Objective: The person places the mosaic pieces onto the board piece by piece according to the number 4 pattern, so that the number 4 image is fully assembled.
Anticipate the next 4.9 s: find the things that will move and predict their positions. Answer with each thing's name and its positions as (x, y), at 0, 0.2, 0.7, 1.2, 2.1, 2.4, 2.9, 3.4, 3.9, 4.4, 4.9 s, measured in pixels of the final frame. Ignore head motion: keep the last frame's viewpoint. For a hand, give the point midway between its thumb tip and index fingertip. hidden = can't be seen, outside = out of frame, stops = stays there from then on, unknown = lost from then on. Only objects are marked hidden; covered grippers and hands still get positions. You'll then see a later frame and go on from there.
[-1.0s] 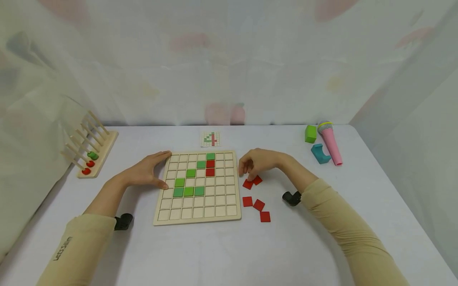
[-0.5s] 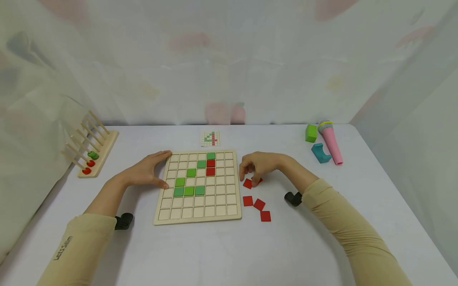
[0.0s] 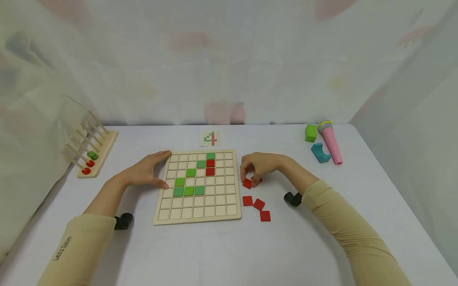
red square mosaic tile: (247, 184) (247, 182) (245, 178) (228, 169) (210, 180) stops
right hand: (242, 185) (243, 183) (240, 177) (221, 168) (204, 177) (204, 178) (206, 176) (229, 167) (249, 172) (251, 180) (250, 181)

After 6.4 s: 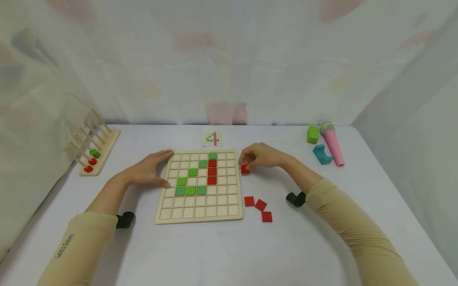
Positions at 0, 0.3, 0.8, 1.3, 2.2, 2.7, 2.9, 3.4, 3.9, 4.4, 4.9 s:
red square mosaic tile: (245, 169) (235, 171) (218, 180) (212, 187) stops
right hand: (239, 168) (228, 169) (212, 177) (207, 184) (208, 186) (220, 182) (230, 183) (241, 194) (242, 201) (243, 203) (242, 194)

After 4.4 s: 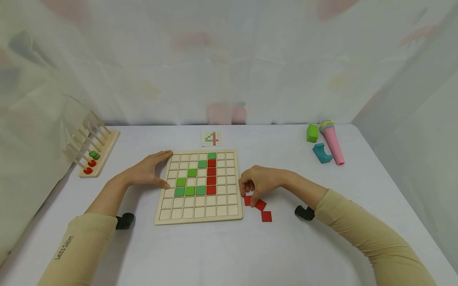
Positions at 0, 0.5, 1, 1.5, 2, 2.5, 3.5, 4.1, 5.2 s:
red square mosaic tile: (248, 201) (248, 193) (243, 187) (231, 189) (214, 196) (211, 200) stops
right hand: (242, 203) (241, 194) (236, 188) (221, 188) (207, 193) (205, 198) (212, 192) (239, 185) (255, 205)

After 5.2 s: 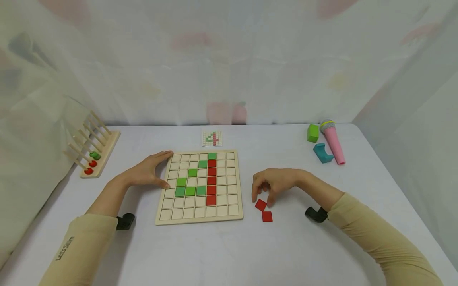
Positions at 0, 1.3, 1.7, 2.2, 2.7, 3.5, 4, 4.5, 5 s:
red square mosaic tile: (260, 205) (256, 192) (243, 188) (226, 194) (215, 202) (211, 212) stops
right hand: (255, 205) (253, 193) (239, 188) (220, 194) (208, 199) (205, 209) (209, 205) (233, 196) (256, 206)

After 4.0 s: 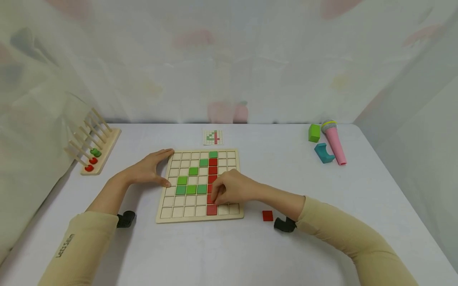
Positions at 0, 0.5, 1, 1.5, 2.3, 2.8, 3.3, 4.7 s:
red square mosaic tile: (268, 215) (268, 215) (268, 215) (268, 215) (267, 216) (263, 207) (246, 185) (223, 186)
right hand: (210, 204) (234, 195) (257, 206) (260, 216) (260, 217) (258, 209) (242, 187) (216, 184)

